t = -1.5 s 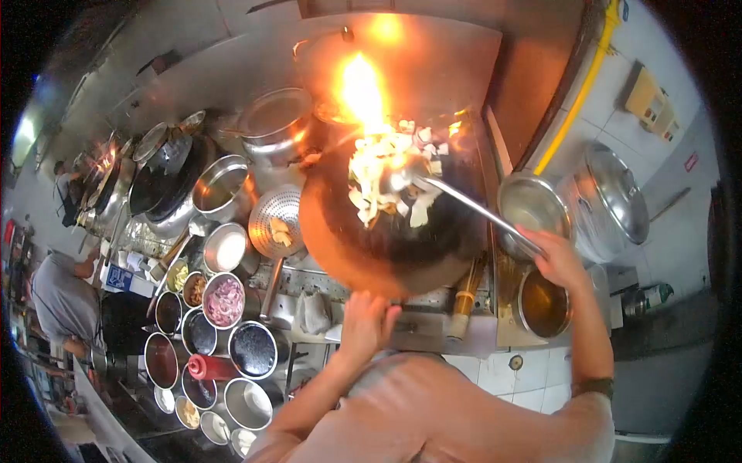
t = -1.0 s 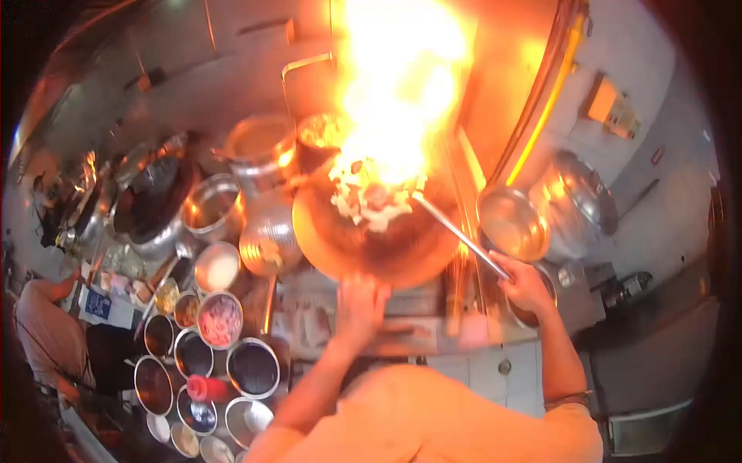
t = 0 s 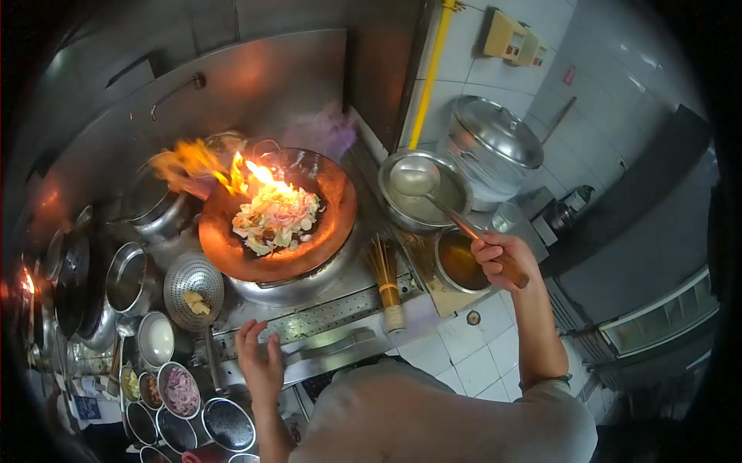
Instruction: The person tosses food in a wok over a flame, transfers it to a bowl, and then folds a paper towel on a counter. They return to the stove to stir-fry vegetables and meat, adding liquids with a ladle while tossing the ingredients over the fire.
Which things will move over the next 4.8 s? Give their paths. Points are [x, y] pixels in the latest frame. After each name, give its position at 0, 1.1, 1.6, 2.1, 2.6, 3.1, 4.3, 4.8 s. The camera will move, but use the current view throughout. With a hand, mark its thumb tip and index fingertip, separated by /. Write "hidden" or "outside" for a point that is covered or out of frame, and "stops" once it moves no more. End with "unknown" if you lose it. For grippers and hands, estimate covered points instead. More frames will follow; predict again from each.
long steel ladle with wooden grip: [452, 216] [347, 221] [335, 201] [211, 361] [208, 457] [203, 459] [312, 221] [145, 373]
small metal sauce spoon: hidden hidden hidden hidden hidden hidden outside [150, 433]
left hand: [273, 339]/[264, 325] [301, 278]/[293, 274] [306, 279]/[293, 267] [301, 444]/[285, 439] outside outside [155, 458]/[154, 458] [156, 431]/[165, 437]
right hand: [488, 237]/[482, 237] [406, 245]/[383, 218] [376, 227]/[361, 207] [298, 374]/[271, 344] outside/[232, 445] [250, 457]/[232, 448] [374, 269]/[364, 240] [204, 400]/[191, 368]

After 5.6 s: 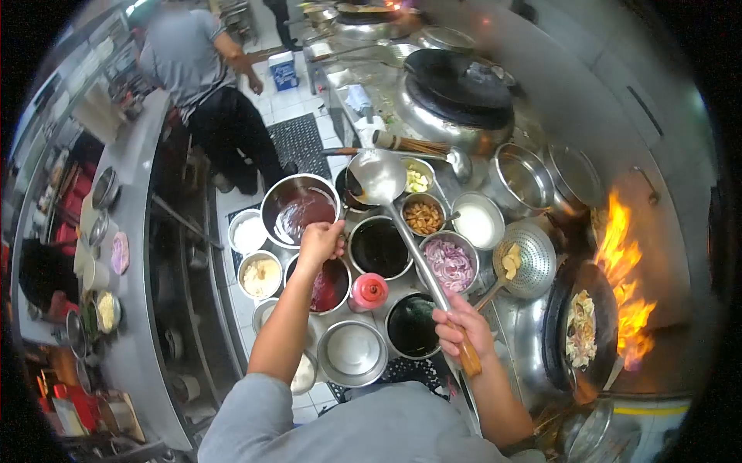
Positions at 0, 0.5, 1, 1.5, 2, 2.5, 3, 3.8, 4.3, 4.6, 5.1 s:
long steel ladle with wooden grip: [412, 249] [598, 365] [601, 407] [600, 405] [597, 382] [453, 342] [384, 333] [346, 340] [335, 338] [333, 339] [320, 355]
small metal sauce spoon: [344, 214] [340, 234] hidden hidden hidden hidden hidden hidden hidden hidden hidden
small metal seasoning spoon: hidden hidden hidden hidden [283, 333] [272, 310] [260, 267] [257, 266] [260, 267] [261, 266] [242, 285]
left hand: [342, 222]/[342, 238] [332, 239]/[331, 245] [575, 403]/[586, 389] [574, 403]/[582, 390] [308, 383]/[302, 371] [255, 331]/[252, 328] [233, 275]/[233, 274] [222, 271]/[224, 272] [227, 271]/[227, 273] [226, 271]/[228, 273] [196, 302]/[199, 301]
right hand: [450, 314]/[439, 288] [566, 430]/[583, 409] [577, 447]/[591, 430] [579, 443]/[592, 428] [568, 445]/[581, 424] [457, 450]/[478, 407] [398, 445]/[419, 404] [372, 444]/[385, 403] [363, 440]/[376, 401] [364, 441]/[374, 402] [357, 446]/[365, 407]

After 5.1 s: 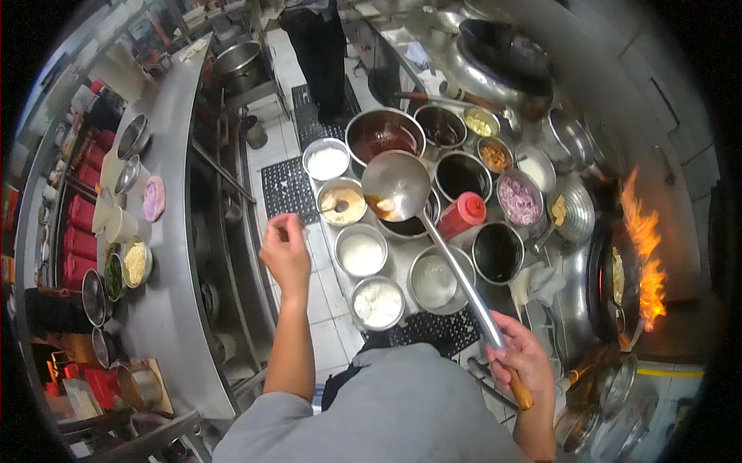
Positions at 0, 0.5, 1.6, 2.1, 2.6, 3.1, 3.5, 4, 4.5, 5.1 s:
long steel ladle with wooden grip: [450, 260] [452, 273] [499, 326] [501, 334] [630, 294] [633, 336] [639, 334] [639, 331] [642, 340] [645, 357]
red squeeze bottle: [461, 216] [461, 216] [461, 216] [461, 216] [461, 216] [461, 216] [461, 216] [454, 213] [637, 266] [634, 272]
small metal seasoning spoon: [325, 211] [352, 253] [365, 299] [344, 274] [344, 273] [343, 272] hidden hidden hidden hidden
left hand: [292, 216]/[294, 216] [329, 252]/[328, 254] [357, 314]/[353, 314] [335, 317]/[332, 315] [431, 378]/[425, 371] [433, 378]/[424, 371] [475, 249]/[443, 220] [472, 217]/[452, 189] [646, 282]/[653, 247] [639, 294]/[644, 281]
right hand: [496, 353]/[491, 314] [496, 362]/[493, 321] [545, 390]/[536, 357] [550, 397]/[538, 366] [620, 372]/[624, 341] [619, 365]/[626, 351] [625, 367]/[630, 354] [633, 362]/[632, 354] [622, 382]/[630, 368] [623, 399]/[628, 384]

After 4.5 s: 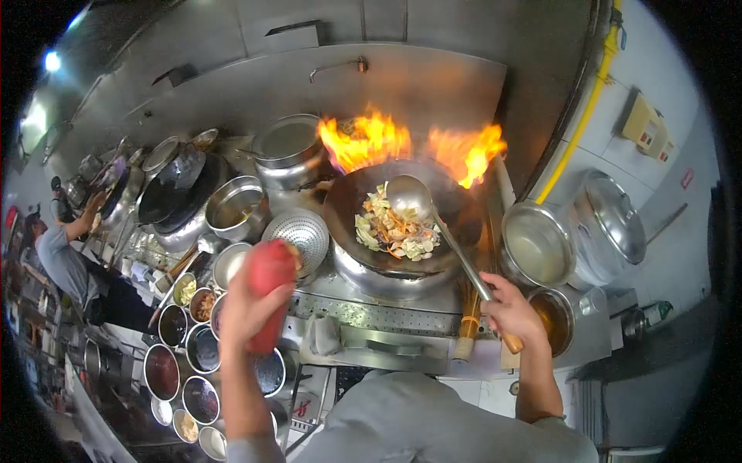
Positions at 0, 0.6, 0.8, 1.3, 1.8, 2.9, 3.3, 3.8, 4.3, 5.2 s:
long steel ladle with wooden grip: [452, 247] [482, 248] [487, 250] [490, 251] [481, 237] [309, 415] [303, 400] [449, 265] [476, 229] [448, 237]
red squeeze bottle: [267, 295] [353, 228] [363, 234] [361, 243] [277, 284] [216, 381] stops
left hand: [290, 290]/[269, 246] [386, 230]/[378, 212] [396, 235]/[391, 222] [401, 242]/[391, 219] [297, 272]/[263, 251] [201, 432]/[171, 437] [206, 451]/[183, 451] [278, 403]/[261, 390] [428, 289]/[417, 269] [411, 274]/[402, 273]
right hand: [484, 308]/[481, 277] [512, 312]/[505, 285] [514, 310]/[507, 285] [518, 300]/[508, 279] [502, 288]/[499, 260] [372, 450]/[352, 422] [394, 443]/[368, 413] [486, 332]/[481, 293] [503, 272]/[498, 242] [517, 262]/[497, 245]

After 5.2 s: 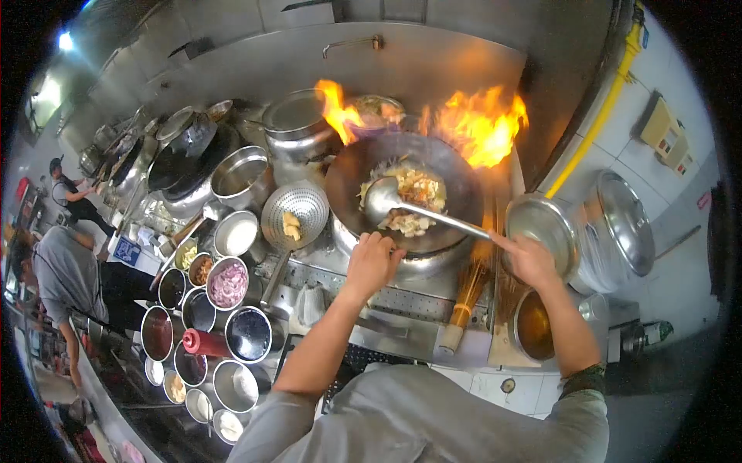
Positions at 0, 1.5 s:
long steel ladle with wooden grip: [443, 219] [476, 216]
right hand: [513, 253]/[493, 233] [497, 273]/[499, 241]

